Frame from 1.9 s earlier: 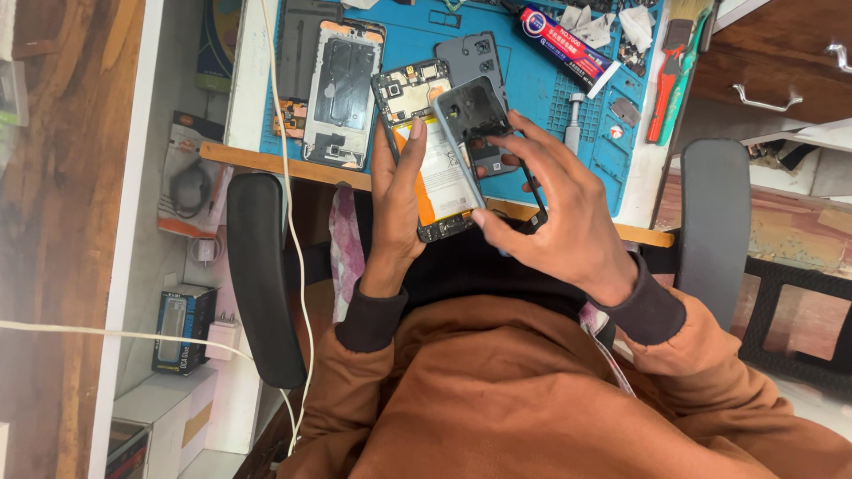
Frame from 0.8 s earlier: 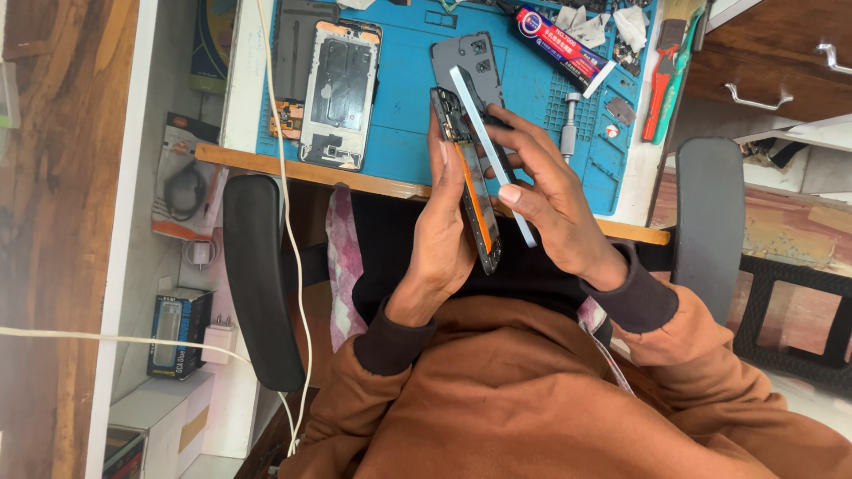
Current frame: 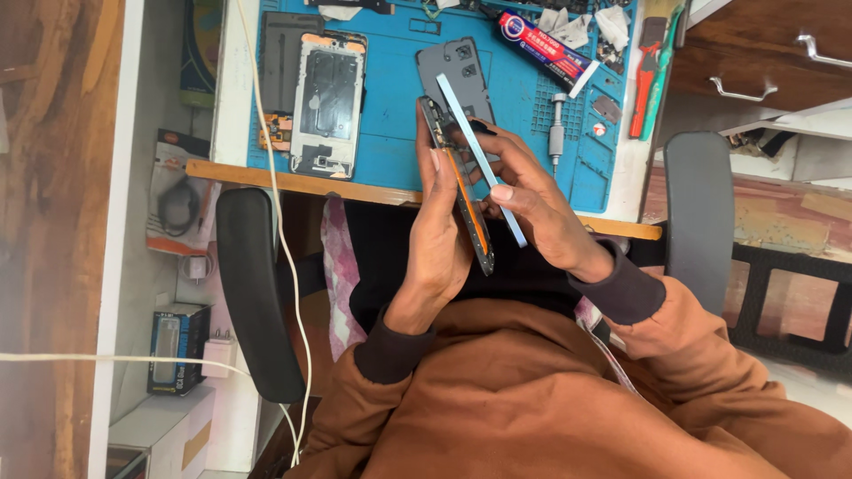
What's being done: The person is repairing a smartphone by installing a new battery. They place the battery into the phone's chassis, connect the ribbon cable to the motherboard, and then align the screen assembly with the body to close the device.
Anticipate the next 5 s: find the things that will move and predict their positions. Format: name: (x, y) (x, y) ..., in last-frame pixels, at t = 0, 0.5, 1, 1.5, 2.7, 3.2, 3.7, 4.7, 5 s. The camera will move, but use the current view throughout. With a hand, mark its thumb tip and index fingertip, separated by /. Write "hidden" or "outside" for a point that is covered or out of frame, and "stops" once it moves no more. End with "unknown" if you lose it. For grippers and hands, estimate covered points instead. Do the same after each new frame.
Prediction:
light blue phone housing frame: (483, 160) (479, 159) (473, 164) stops
right hand: (499, 186)/(466, 139) (497, 190)/(465, 142) (486, 200)/(460, 140) (476, 212)/(452, 150) (490, 198)/(461, 135) (493, 198)/(460, 143) (490, 203)/(460, 146) stops

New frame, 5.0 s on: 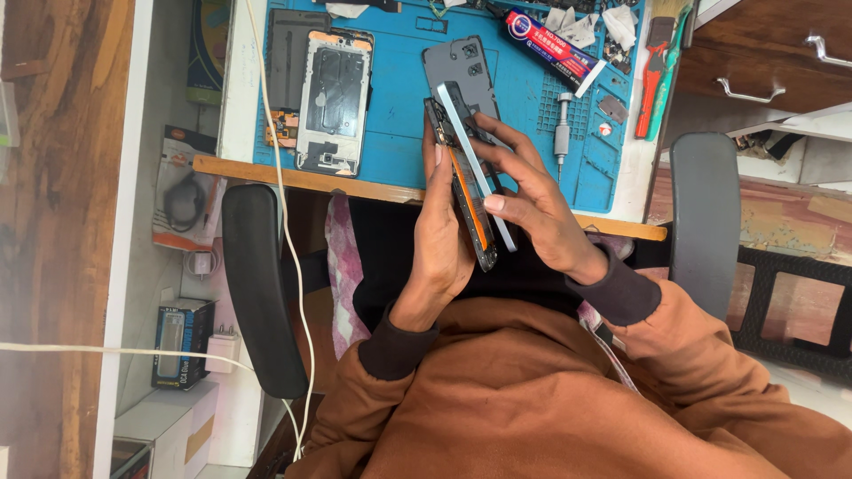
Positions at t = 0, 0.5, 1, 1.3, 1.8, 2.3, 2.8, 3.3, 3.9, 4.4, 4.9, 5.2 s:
left hand: (432, 154)/(439, 110) (434, 155)/(442, 114) (434, 162)/(455, 120) (433, 159)/(454, 119) (434, 161)/(450, 119) (435, 160)/(449, 118) (433, 159)/(452, 116) (436, 160)/(452, 118) (432, 161)/(454, 118) (430, 162)/(456, 119) (426, 158)/(460, 116) (426, 158)/(463, 120)
right hand: (492, 205)/(466, 146) (479, 210)/(469, 145) (479, 219)/(479, 158) (477, 217)/(477, 154) (478, 217)/(478, 157) (479, 218)/(479, 158) (480, 217)/(481, 155) (477, 218)/(478, 156) (476, 219)/(470, 159) (489, 210)/(473, 150) (495, 212)/(481, 139) (494, 211)/(485, 141)

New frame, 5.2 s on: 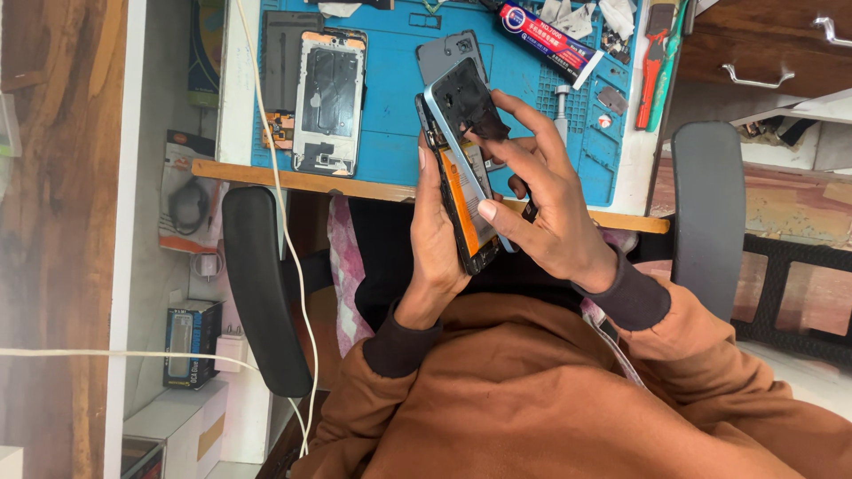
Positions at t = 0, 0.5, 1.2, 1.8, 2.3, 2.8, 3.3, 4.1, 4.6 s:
left hand: (418, 158)/(455, 118) (421, 161)/(445, 113) (424, 162)/(439, 115) (429, 166)/(439, 116) (419, 166)/(432, 111) (423, 163)/(434, 112) (423, 162)/(438, 113) (424, 167)/(443, 120) (423, 159)/(434, 106)
right hand: (486, 209)/(476, 138) (478, 214)/(473, 149) (474, 217)/(471, 156) (475, 222)/(468, 158) (487, 219)/(467, 157) (474, 225)/(470, 158) (475, 225)/(471, 164) (473, 222)/(472, 171) (496, 216)/(483, 139)

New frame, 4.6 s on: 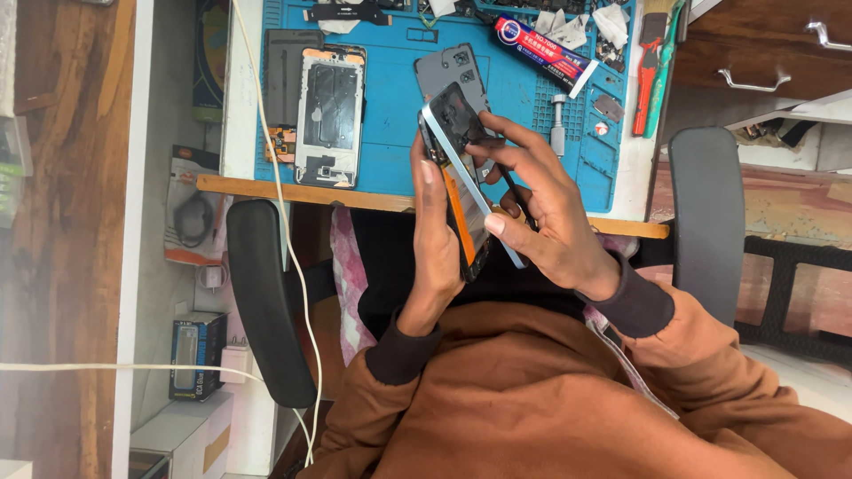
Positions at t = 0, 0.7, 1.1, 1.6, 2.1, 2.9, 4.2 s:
phone body with orange-tabbed battery: (457, 196) (466, 198) (463, 199) (464, 198) (462, 198) (466, 210) (470, 219)
right hand: (493, 221)/(479, 147) (480, 229)/(479, 157) (479, 230)/(478, 158) (479, 229)/(477, 158) (474, 230)/(477, 169) (503, 225)/(478, 169) (485, 234)/(488, 191)

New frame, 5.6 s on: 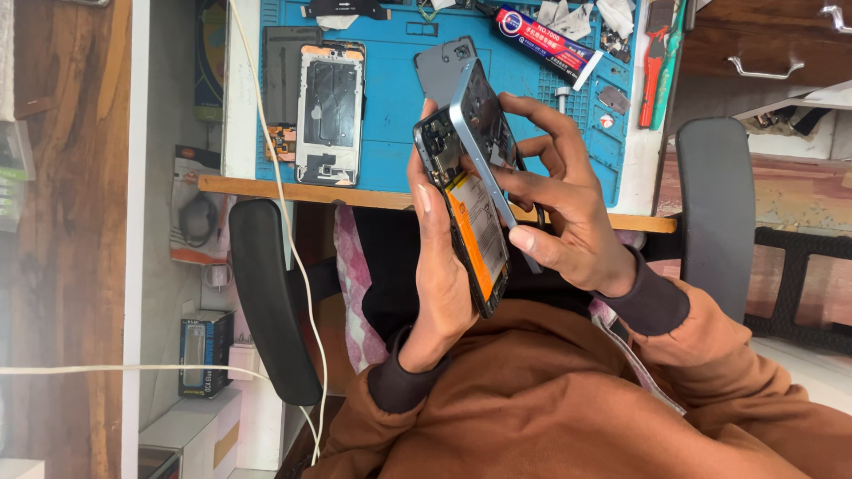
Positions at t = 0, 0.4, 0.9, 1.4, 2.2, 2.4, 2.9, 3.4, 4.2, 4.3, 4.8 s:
phone body with orange-tabbed battery: (466, 213) (465, 215) (467, 215) (468, 216) (471, 221) (474, 223) (461, 205) (458, 189) (391, 178) (391, 181) (395, 170)
light blue phone housing frame: (501, 164) (499, 164) (501, 166) (497, 169) (487, 181) (490, 183) (498, 170) (459, 184) (391, 178) (391, 181) (395, 170)
left hand: (416, 194)/(429, 123) (419, 191)/(426, 118) (422, 194)/(432, 119) (429, 191)/(425, 122) (431, 192)/(431, 128) (433, 194)/(438, 133) (414, 196)/(417, 118) (394, 181)/(397, 111) (331, 191)/(348, 119) (334, 191)/(347, 121) (337, 200)/(361, 155)
right hand: (520, 235)/(476, 172) (512, 241)/(481, 175) (522, 234)/(485, 167) (517, 234)/(478, 171) (498, 251)/(467, 189) (501, 250)/(473, 190) (509, 235)/(503, 150) (452, 254)/(504, 151) (495, 220)/(462, 207) (494, 220)/(463, 207) (511, 205)/(476, 195)

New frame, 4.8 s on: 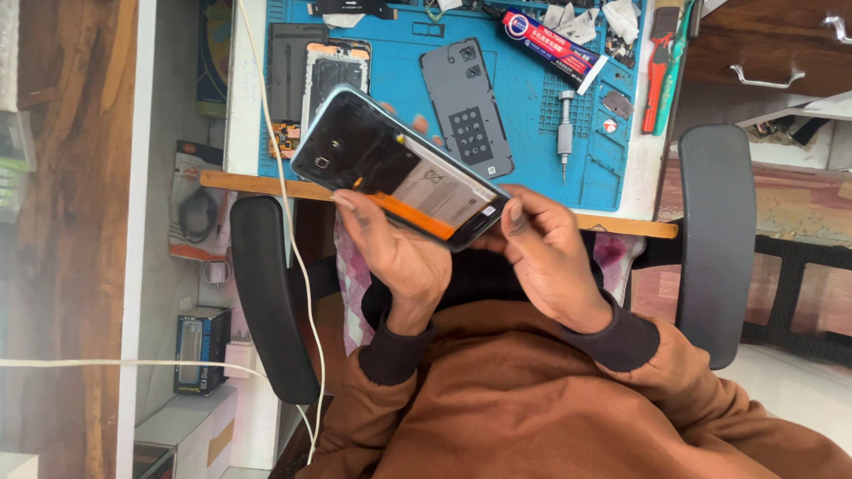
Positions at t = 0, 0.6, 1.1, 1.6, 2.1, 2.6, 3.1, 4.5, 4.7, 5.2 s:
phone body with orange-tabbed battery: (399, 169) (407, 205) (404, 203) (428, 226) (479, 234) (474, 219) (452, 206) (440, 175) (434, 173) (447, 187)
light blue phone housing frame: (399, 169) (407, 212) (404, 208) (427, 233) (482, 239) (477, 223) (452, 211) (440, 175) (434, 173) (447, 187)
left hand: (342, 198)/(367, 153) (378, 204)/(374, 193) (397, 200)/(397, 191) (428, 219)/(436, 207) (457, 225)/(473, 201) (459, 223)/(484, 183) (458, 212)/(482, 188) (351, 174)/(344, 111) (338, 166)/(332, 108) (353, 153)/(367, 103)
right hand: (515, 206)/(479, 195) (515, 219)/(497, 186) (499, 205)/(495, 171) (498, 200)/(497, 175) (555, 249)/(532, 214) (503, 265)/(508, 209) (511, 234)/(521, 201) (530, 173)/(510, 173) (528, 174)/(506, 175) (500, 184)/(484, 181)

